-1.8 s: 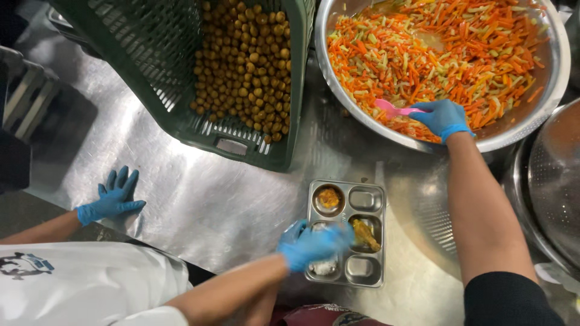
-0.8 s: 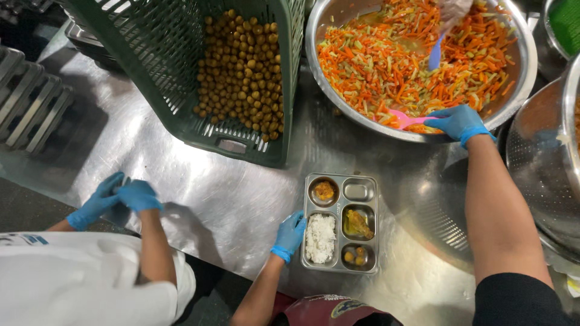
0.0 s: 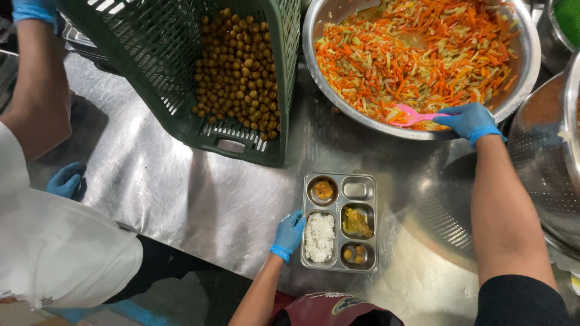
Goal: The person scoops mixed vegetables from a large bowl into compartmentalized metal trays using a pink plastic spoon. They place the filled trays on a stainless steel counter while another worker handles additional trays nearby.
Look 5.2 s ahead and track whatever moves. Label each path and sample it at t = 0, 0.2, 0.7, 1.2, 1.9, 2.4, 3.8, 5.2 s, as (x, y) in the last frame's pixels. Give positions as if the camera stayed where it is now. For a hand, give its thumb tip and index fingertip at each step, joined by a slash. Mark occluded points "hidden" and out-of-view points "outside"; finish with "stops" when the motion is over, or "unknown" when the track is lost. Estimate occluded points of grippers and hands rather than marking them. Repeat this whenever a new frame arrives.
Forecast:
pink plastic spoon: (415, 116) (417, 116) (412, 132) (369, 200) (375, 191) (470, 142) (447, 138) (473, 135)
metal compartment tray with food: (340, 222) (340, 223) (341, 226) (343, 235) (305, 242) (275, 248) hidden hidden
left hand: (303, 219)/(303, 212) (304, 219)/(303, 211) (303, 222)/(303, 215) (306, 231)/(304, 222) (267, 236)/(267, 229) (235, 290)/(242, 283) (313, 277)/(312, 282) (325, 245)/(323, 258)
right hand: (433, 120)/(442, 112) (435, 120)/(445, 113) (442, 139)/(444, 129) (404, 208)/(395, 202) (399, 215)/(401, 204) (478, 177)/(487, 163) (444, 174)/(445, 178) (471, 169)/(469, 171)

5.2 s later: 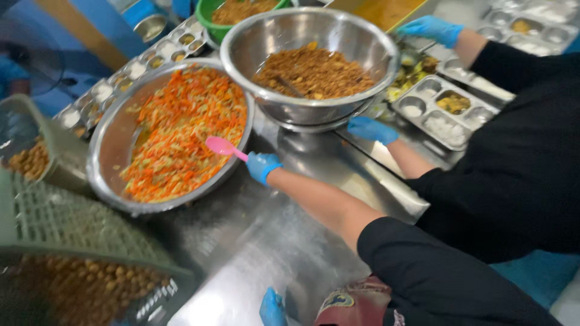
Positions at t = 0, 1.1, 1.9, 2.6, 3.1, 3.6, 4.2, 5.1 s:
pink plastic spoon: (226, 149) (226, 154) (218, 159) (215, 161) (217, 157) (221, 151) (222, 153) (223, 156)
left hand: (267, 284)/(276, 292) (267, 300)/(274, 311) (240, 321)/outside (222, 324)/outside (218, 309)/(225, 323) (227, 296)/(232, 310) (227, 300)/(235, 314) (228, 304)/(235, 320)
right hand: (247, 159)/(252, 159) (243, 164)/(253, 163) (238, 175)/(248, 175) (234, 180)/(245, 181) (232, 174)/(241, 177) (240, 169)/(248, 171) (241, 171)/(250, 173) (243, 174)/(253, 174)

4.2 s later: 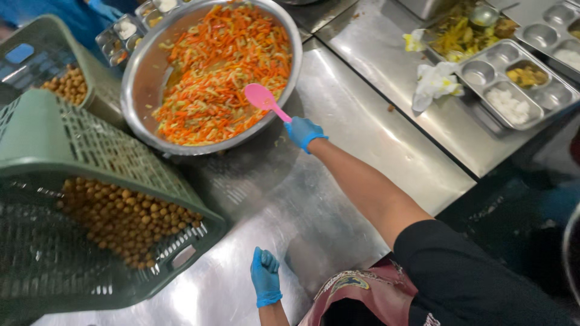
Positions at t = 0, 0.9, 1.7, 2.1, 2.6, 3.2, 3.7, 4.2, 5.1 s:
pink plastic spoon: (266, 101) (266, 104) (269, 104) (272, 104) (275, 100) (275, 95) (277, 97) (277, 97) (281, 90)
left hand: (256, 248)/(262, 262) (256, 252)/(261, 267) (258, 257)/(264, 272) (263, 260)/(269, 275) (270, 248)/(276, 261) (274, 244)/(280, 256) (274, 246)/(280, 258) (275, 248)/(280, 260) (289, 230)/(295, 241)
right hand: (284, 122)/(292, 127) (285, 126)/(294, 128) (286, 126)/(295, 128) (287, 124)/(299, 129) (290, 121)/(304, 122) (291, 114)/(305, 116) (292, 117)/(306, 118) (293, 117)/(306, 118) (299, 110)/(312, 112)

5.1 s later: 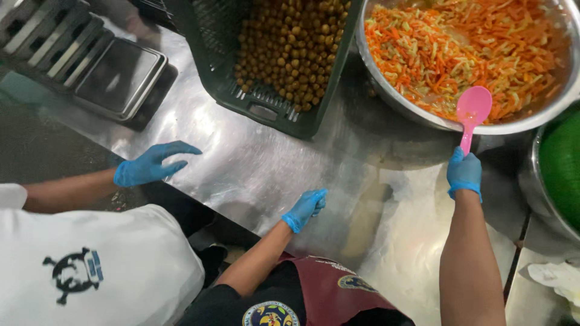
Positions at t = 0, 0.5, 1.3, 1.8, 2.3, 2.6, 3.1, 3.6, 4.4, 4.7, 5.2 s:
pink plastic spoon: (472, 114) (469, 115) (475, 115) (480, 118) stops
left hand: (326, 190)/(319, 201) (339, 196)/(334, 208) (338, 201)/(329, 214) (335, 207)/(327, 218) (335, 214)/(327, 225) stops
right hand: (457, 143)/(460, 158) (462, 141)/(464, 156) (461, 142)/(465, 160) (468, 145)/(465, 159) stops

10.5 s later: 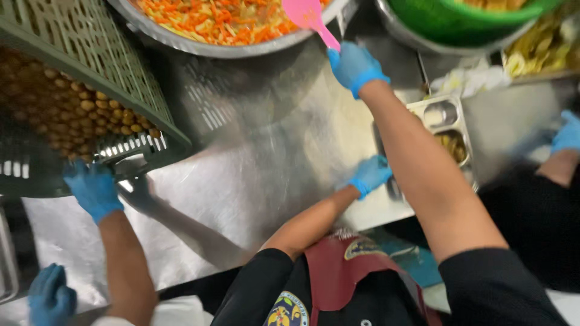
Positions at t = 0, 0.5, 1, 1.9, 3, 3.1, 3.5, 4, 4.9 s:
pink plastic spoon: (311, 18) outside outside outside (299, 133) (301, 138) (293, 144) (296, 113) outside
metal compartment tray with food: (435, 145) (370, 148) (203, 131) (213, 138) outside outside outside (258, 316) (191, 215)
left hand: (399, 167)/(388, 165) (371, 163)/(366, 166) (269, 178)/(266, 177) (292, 185)/(292, 180) (257, 201)/(251, 199) (257, 203)/(251, 201) (250, 209)/(244, 207) (241, 214)/(235, 211) (233, 210)/(229, 205)
right hand: (329, 50)/(340, 56) (343, 19)/(356, 13) outside outside (330, 131)/(337, 129) (332, 134)/(338, 131) (326, 137)/(329, 135) (330, 117)/(332, 111) outside

